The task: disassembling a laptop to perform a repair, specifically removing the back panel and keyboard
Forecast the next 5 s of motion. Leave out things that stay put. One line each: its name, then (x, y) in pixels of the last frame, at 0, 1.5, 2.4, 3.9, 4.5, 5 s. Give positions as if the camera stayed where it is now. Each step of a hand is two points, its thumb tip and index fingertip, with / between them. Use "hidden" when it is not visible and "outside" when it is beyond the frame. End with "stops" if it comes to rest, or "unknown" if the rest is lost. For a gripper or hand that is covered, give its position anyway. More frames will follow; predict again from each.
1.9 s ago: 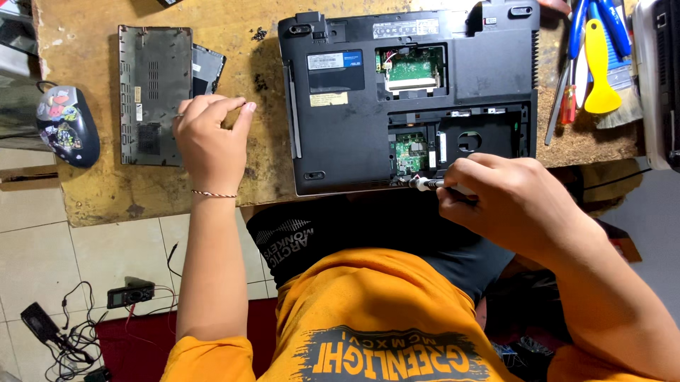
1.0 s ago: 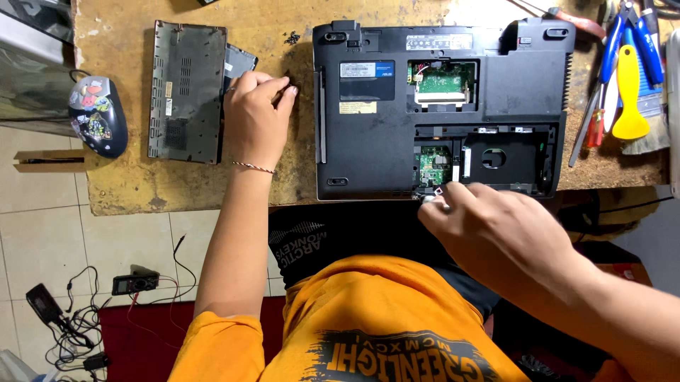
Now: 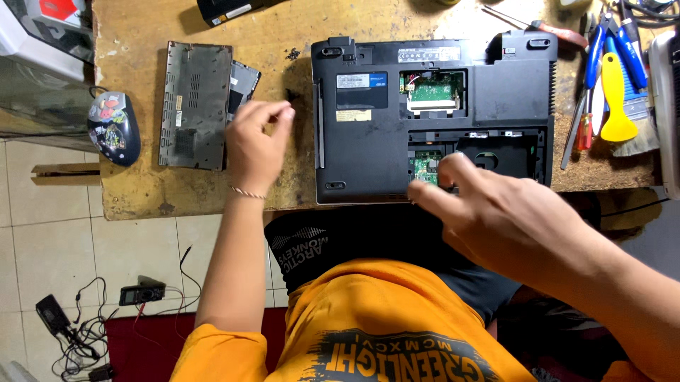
black and silver precision screwdriver: (446, 188) hidden (438, 198) (324, 184) (327, 190) hidden
left hand: (290, 109)/(289, 106) (402, 199)/(398, 189) (405, 200)/(404, 188) (287, 103)/(279, 107) (295, 109)/(291, 106) (320, 204)/(329, 198)
right hand: (451, 224)/(420, 181) (450, 217)/(426, 186) (452, 215)/(452, 190) (335, 201)/(345, 196) (350, 191)/(359, 198) (319, 207)/(319, 183)

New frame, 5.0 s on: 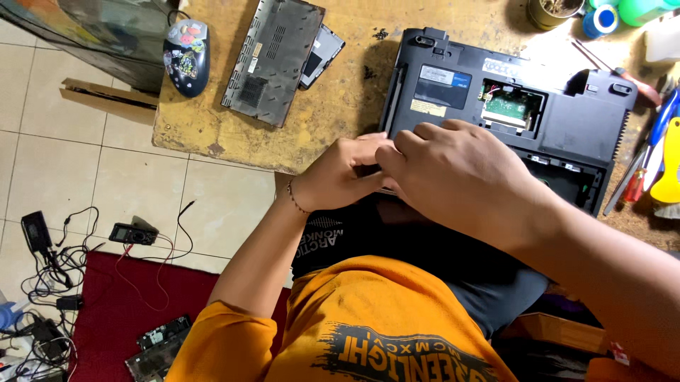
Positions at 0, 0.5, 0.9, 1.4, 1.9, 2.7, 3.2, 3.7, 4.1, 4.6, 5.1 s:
black and silver precision screwdriver: hidden hidden hidden hidden hidden hidden hidden (395, 169) (395, 169) (401, 169) (440, 144)
left hand: (397, 180)/(401, 178) (399, 166)/(373, 154) (409, 172)/(392, 136) (401, 177)/(397, 140) (411, 183)/(406, 129) (399, 172)/(411, 129) (414, 174)/(426, 122) (390, 172)/(396, 161) (387, 168)/(392, 167) (370, 165)/(384, 150) (392, 162)/(390, 162)
right hand: (391, 183)/(398, 160) (408, 165)/(407, 150) (394, 164)/(385, 119) (392, 182)/(391, 146) (397, 164)/(392, 120) (406, 174)/(395, 143) (401, 174)/(396, 143) (401, 162)/(414, 151) (398, 166)/(421, 159) (409, 164)/(407, 151) (439, 150)/(441, 132)

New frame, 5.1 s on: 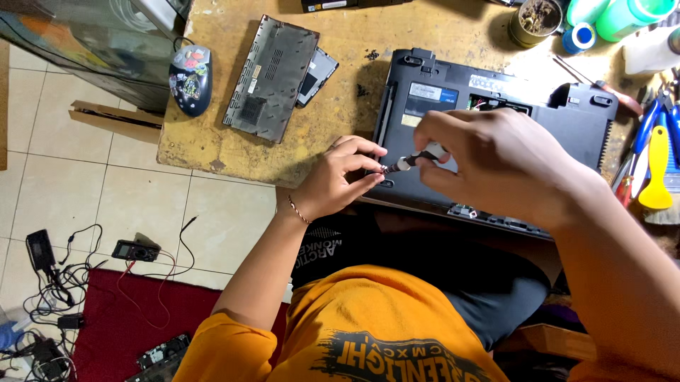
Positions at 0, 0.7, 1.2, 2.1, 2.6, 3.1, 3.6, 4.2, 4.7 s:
black and silver precision screwdriver: (425, 157) (607, 197) (633, 202) (643, 160) (622, 187) (607, 189) (602, 177) outside (618, 164)
small red-handled screwdriver: (626, 186) (626, 186) (626, 186) (626, 186) (626, 186) (626, 186) (642, 176) (666, 161) (589, 155)
metal tweezers: (617, 177) (617, 177) (617, 177) (617, 177) (617, 177) (617, 177) (637, 174) (669, 170) (595, 161)
left hand: (382, 175)/(381, 174) (359, 90)/(361, 86) (359, 96)/(365, 86) (434, 153)/(435, 134) (432, 155)/(435, 137) (431, 157)/(434, 137) (432, 156)/(434, 137) (501, 155)/(504, 134) (636, 124)/(632, 110)
right hand: (424, 162)/(425, 146) (603, 223)/(620, 206) (630, 211)/(639, 207) (636, 176)/(636, 172) (613, 199)/(629, 194) (599, 203)/(613, 197) (593, 184)/(612, 173) outside (647, 148)/(624, 138)

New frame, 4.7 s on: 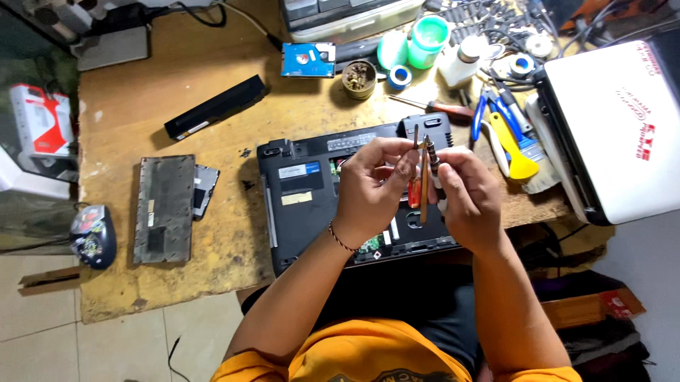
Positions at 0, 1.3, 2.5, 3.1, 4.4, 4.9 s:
black and silver precision screwdriver: (437, 180) (480, 178) (573, 171) (582, 200) (436, 209) (393, 216)
small red-handled screwdriver: (414, 180) (345, 183) hidden (460, 129) (450, 100) (450, 100)
metal tweezers: (424, 183) (477, 162) (493, 164) stops
left hand: (414, 156)/(413, 144) (324, 144)/(333, 145) (325, 169)/(324, 144) (461, 95)/(453, 85) (427, 239)/(429, 194) (396, 243)/(392, 227)
right hand: (446, 163)/(432, 158) (456, 165)/(461, 176) (560, 146)/(547, 161) (553, 174)/(554, 164) (416, 189)/(434, 161) (403, 192)/(413, 195)

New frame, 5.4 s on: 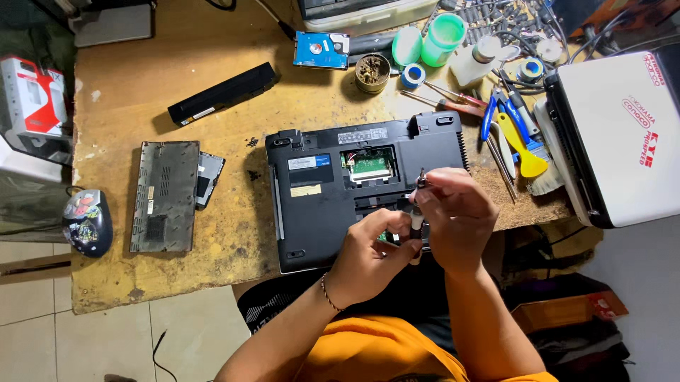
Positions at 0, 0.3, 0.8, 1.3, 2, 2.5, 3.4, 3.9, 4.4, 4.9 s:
black and gray ASUS laptop: (368, 191) (368, 191) (368, 191) (367, 189) (368, 191) (365, 191) (363, 182) (493, 107) (451, 148) (362, 207)
black and silver precision screwdriver: (416, 216) (416, 217) (454, 193) (473, 173) (465, 153) (469, 160) (476, 164) stops
left hand: (416, 242)/(409, 230) (417, 242)/(408, 226) (396, 229)/(395, 207) (312, 214)/(283, 177) (287, 217)/(260, 189) (273, 244)/(249, 222) (293, 271)/(263, 225) (390, 341)/(368, 241) (333, 232)/(320, 215) (288, 237)/(283, 238)
right hand: (418, 189)/(432, 183) (416, 194)/(428, 183) (456, 200)/(456, 188) (476, 177)/(474, 172) (464, 159)/(467, 151) (462, 176)/(465, 167) (437, 211)/(449, 186) (502, 199)/(519, 199) (504, 229)/(495, 203) (474, 209)/(481, 200)

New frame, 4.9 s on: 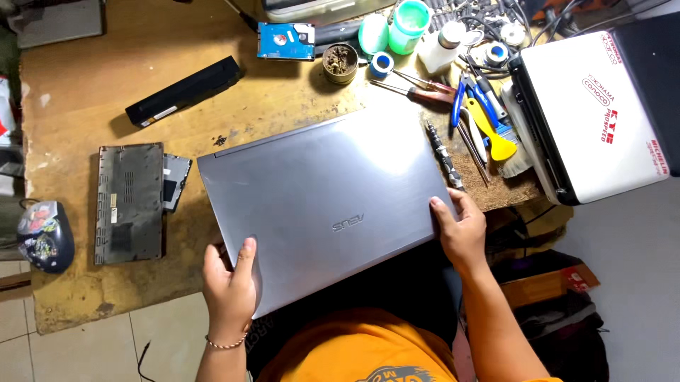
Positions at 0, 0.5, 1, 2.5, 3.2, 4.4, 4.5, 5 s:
black and gray ASUS laptop: (327, 204) (326, 195) (343, 189) (347, 185) (350, 174) (344, 162) (344, 159) (347, 144)
black and silver precision screwdriver: (445, 159) (443, 156) (453, 161) (451, 162) (456, 169) stops
left hand: (247, 241)/(243, 242) (253, 229)/(251, 245) (275, 220)/(254, 237) (365, 262)/(341, 207) (360, 253)/(338, 204) unknown
right hand: (437, 199)/(445, 189) (436, 189)/(446, 183) (458, 177)/(461, 165) (462, 171)/(466, 159) (423, 229)/(486, 183) (424, 228)/(436, 208) (424, 228)/(437, 206) (485, 171)/(505, 148)

